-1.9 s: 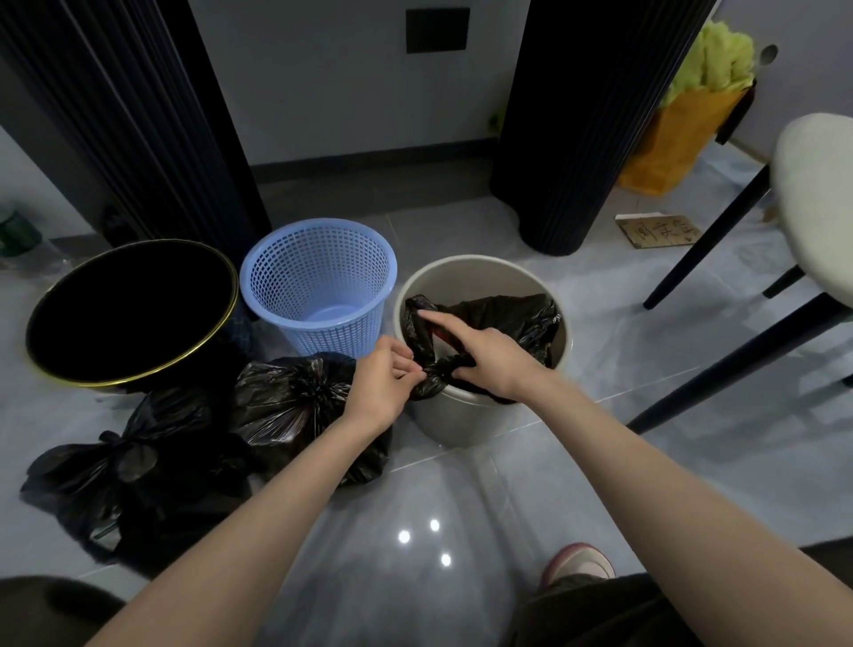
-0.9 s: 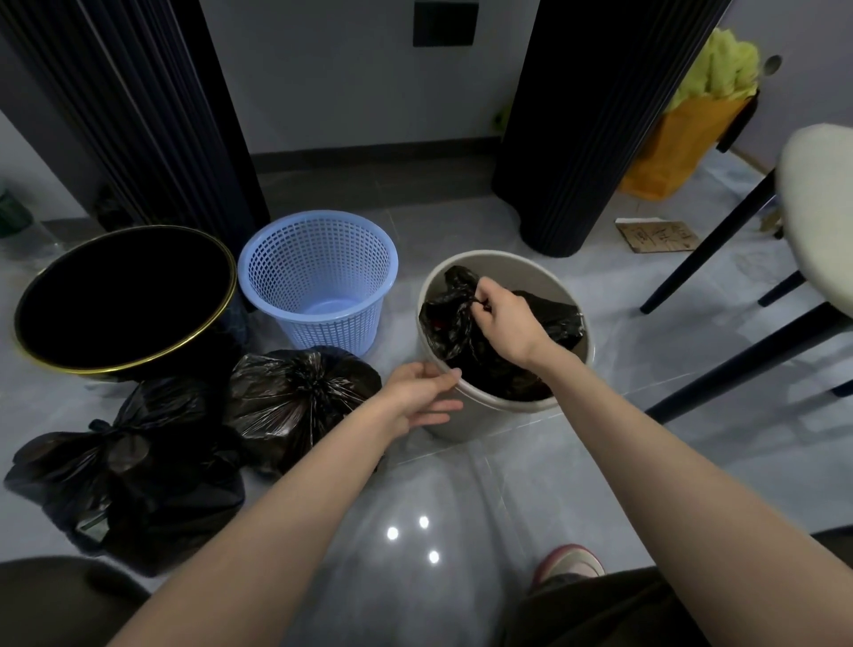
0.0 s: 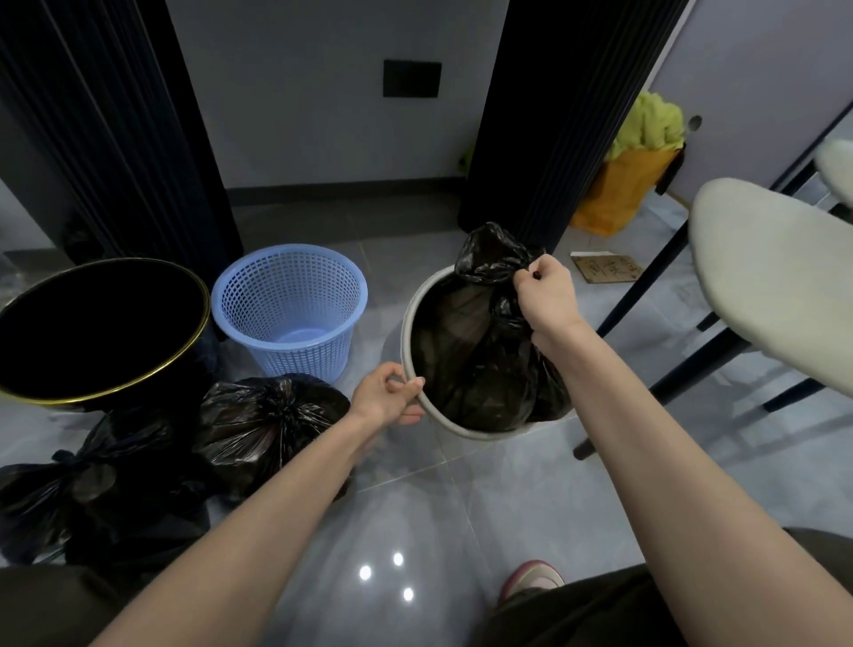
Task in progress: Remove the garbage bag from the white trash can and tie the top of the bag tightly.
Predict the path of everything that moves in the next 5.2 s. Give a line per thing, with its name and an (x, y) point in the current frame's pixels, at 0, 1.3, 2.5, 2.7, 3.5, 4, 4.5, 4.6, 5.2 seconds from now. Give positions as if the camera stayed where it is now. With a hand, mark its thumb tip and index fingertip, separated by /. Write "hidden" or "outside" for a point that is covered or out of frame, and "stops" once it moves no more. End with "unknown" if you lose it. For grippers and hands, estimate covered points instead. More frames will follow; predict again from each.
black garbage bag: (488, 350) (590, 332) (492, 498) (464, 555) outside outside outside outside outside
white trash can: (480, 354) (426, 331) (425, 308) stops
left hand: (422, 377)/(414, 383) (401, 351)/(405, 346) (361, 401)/(370, 374) (320, 462)/(333, 420) (181, 632)/outside (3, 602)/(6, 607) outside outside outside
right hand: (524, 273)/(530, 278) (705, 248)/(701, 256) (552, 371)/(554, 390) (484, 434)/(499, 455) (245, 598)/(253, 610) (386, 521)/(363, 496) (454, 502)/(429, 477) (472, 493)/(442, 470) outside/(163, 526)

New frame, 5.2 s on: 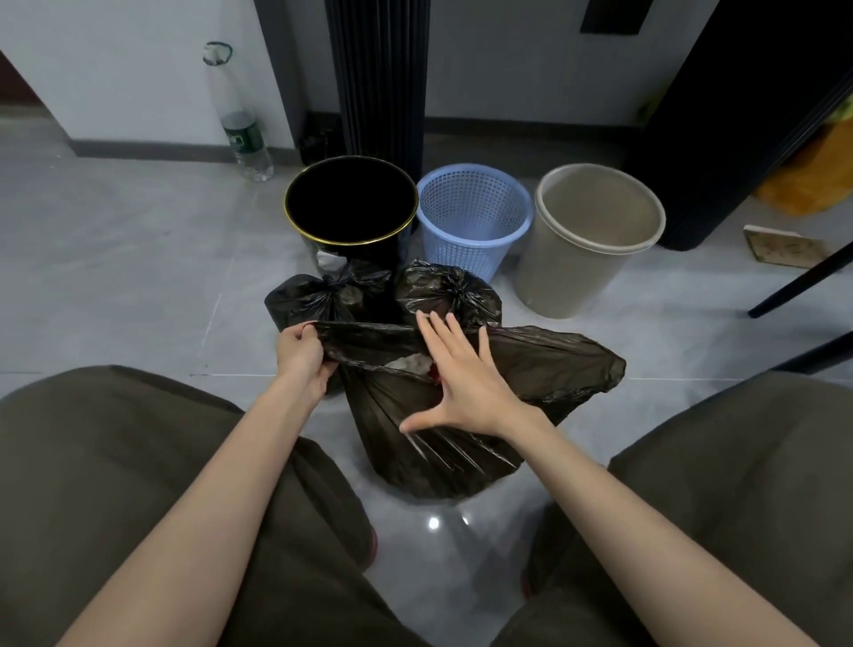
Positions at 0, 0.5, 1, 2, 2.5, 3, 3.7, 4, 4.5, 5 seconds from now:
black garbage bag: (440, 411) (426, 417) (417, 415) (417, 452) (431, 458) (434, 459) (426, 452) (425, 449) (431, 456) (433, 454)
left hand: (311, 332)/(330, 329) (302, 333)/(319, 332) (305, 327)/(323, 322) (292, 343)/(311, 338) (381, 408)/(379, 366) (384, 380)/(407, 375) (400, 375)/(397, 390) (384, 381)/(378, 407) (407, 346)/(404, 375) (386, 369)/(373, 397)
right hand: (398, 426)/(422, 310) (372, 422)/(400, 355) (337, 416)/(363, 373) (392, 397)/(395, 420) (405, 412)/(406, 419) (406, 409)/(414, 415) (404, 406)/(411, 419) (405, 405)/(410, 416) (416, 397)/(424, 414) (423, 397)/(427, 411)

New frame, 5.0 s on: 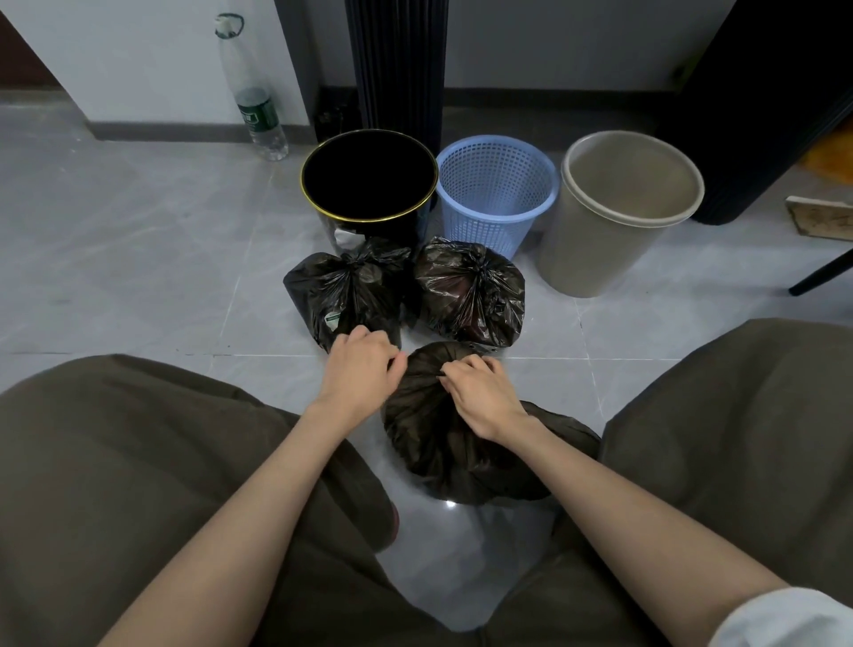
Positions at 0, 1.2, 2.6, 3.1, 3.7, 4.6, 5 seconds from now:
black garbage bag: (456, 434) (444, 432) (436, 426) (442, 434) (451, 419) (451, 421) (435, 412)
left hand: (407, 347)/(394, 376) (408, 350)/(409, 303) (502, 415)/(482, 371) (477, 402)/(468, 410) (482, 399)/(465, 401) (480, 381)/(463, 363) (470, 374)/(469, 367)
right hand: (445, 376)/(450, 391) (447, 413)/(435, 367) (492, 372)/(478, 380) (528, 360)/(517, 358) (536, 368)/(528, 363) (530, 360)/(522, 334) (508, 371)/(494, 370)

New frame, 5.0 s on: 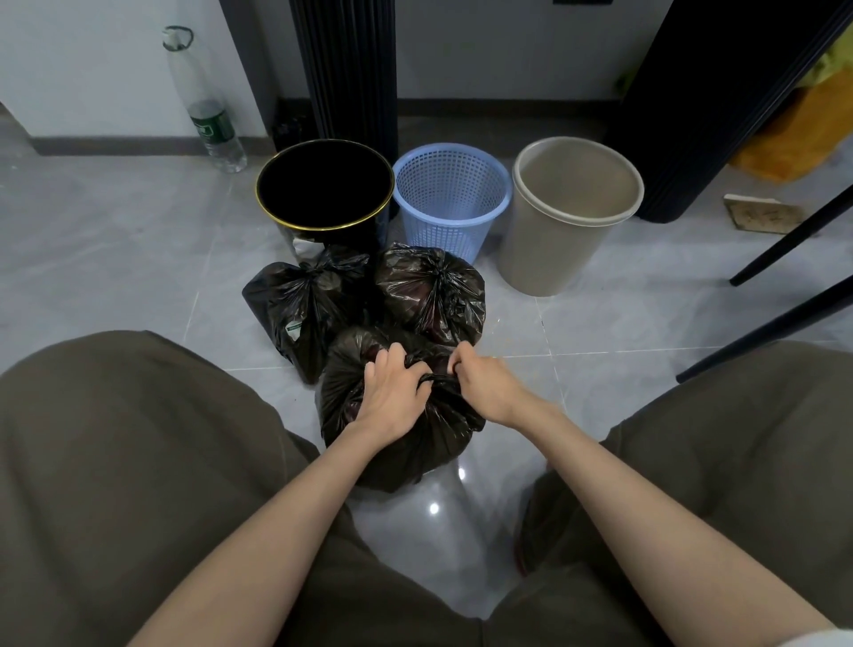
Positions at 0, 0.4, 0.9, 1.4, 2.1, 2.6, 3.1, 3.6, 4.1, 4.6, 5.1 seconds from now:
black garbage bag: (397, 414) (395, 426) (396, 423) (403, 418) (402, 420) (403, 418) (395, 414) (420, 441) (428, 446) (433, 448) (427, 452)
left hand: (430, 374)/(429, 368) (427, 377)/(418, 379) (427, 384)/(416, 387) (438, 383)/(425, 379) (426, 366)/(430, 371) (431, 370)/(431, 378) (424, 372)/(428, 373) (432, 394)/(446, 380) (402, 387)/(392, 361) (406, 390)/(422, 394) (424, 382)/(425, 399)
right hand: (466, 369)/(452, 369) (445, 361)/(430, 365) (438, 357)/(423, 352) (445, 366)/(445, 390) (446, 355)/(437, 370) (452, 340)/(435, 355) (440, 340)/(432, 357) (452, 376)/(446, 358) (472, 371)/(464, 361) (454, 378)/(445, 381) (439, 395)/(431, 396)

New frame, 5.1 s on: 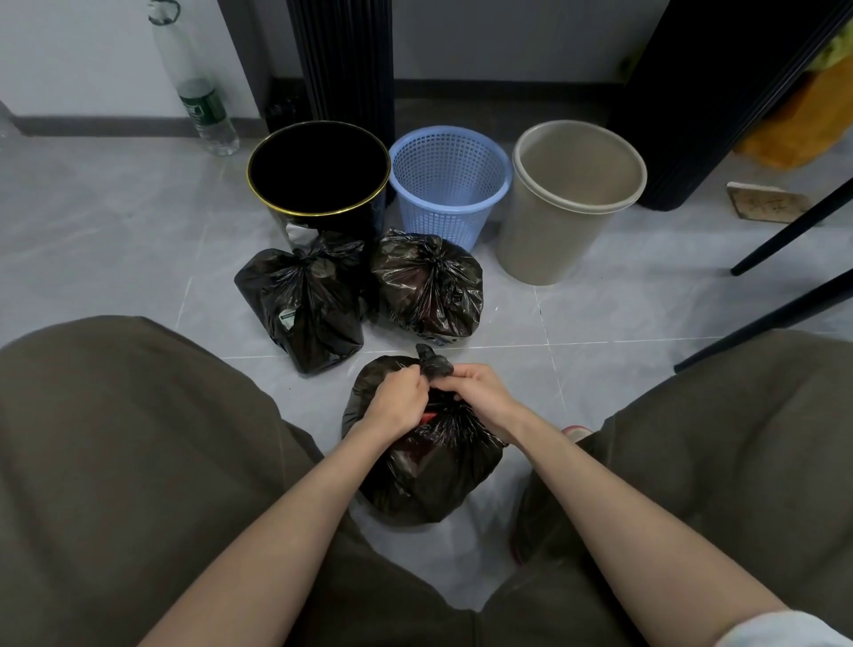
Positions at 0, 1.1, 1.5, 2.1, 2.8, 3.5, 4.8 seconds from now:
black garbage bag: (422, 443) (427, 445) (422, 437) (423, 419) (451, 436) (450, 436) (436, 433)
left hand: (419, 372)/(420, 390) (419, 383)/(418, 366) (394, 373)/(398, 371) (391, 368)/(406, 360) (412, 373)/(424, 379) (446, 378)/(453, 384) (420, 358)/(424, 366)
right hand: (435, 386)/(426, 387) (438, 371)/(431, 376) (454, 359)/(438, 373) (489, 357)/(483, 368) (502, 349)/(495, 364) (464, 332)/(451, 348) (439, 379)/(434, 387)

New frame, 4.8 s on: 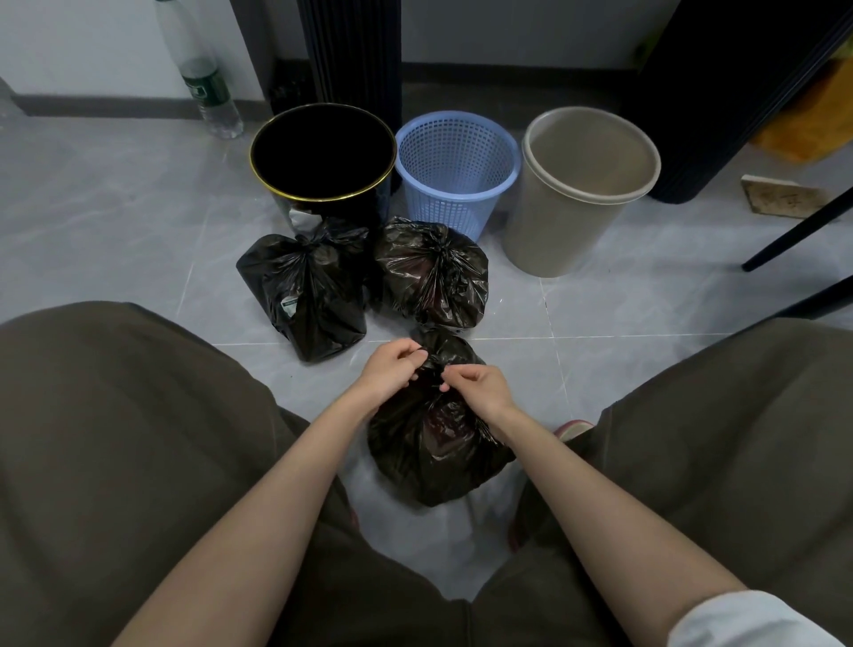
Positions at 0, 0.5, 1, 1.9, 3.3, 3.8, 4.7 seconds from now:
left hand: (423, 349)/(427, 357) (435, 351)/(435, 347) (426, 388)/(422, 396) (424, 343)/(449, 320) (441, 380)/(447, 379) (432, 380)/(440, 385) (421, 391)/(422, 395)
right hand: (442, 371)/(436, 378) (435, 379)/(432, 395) (445, 381)/(445, 385) (461, 383)/(444, 387) (454, 382)/(453, 376) (452, 379)/(454, 382) (465, 401)/(474, 396)

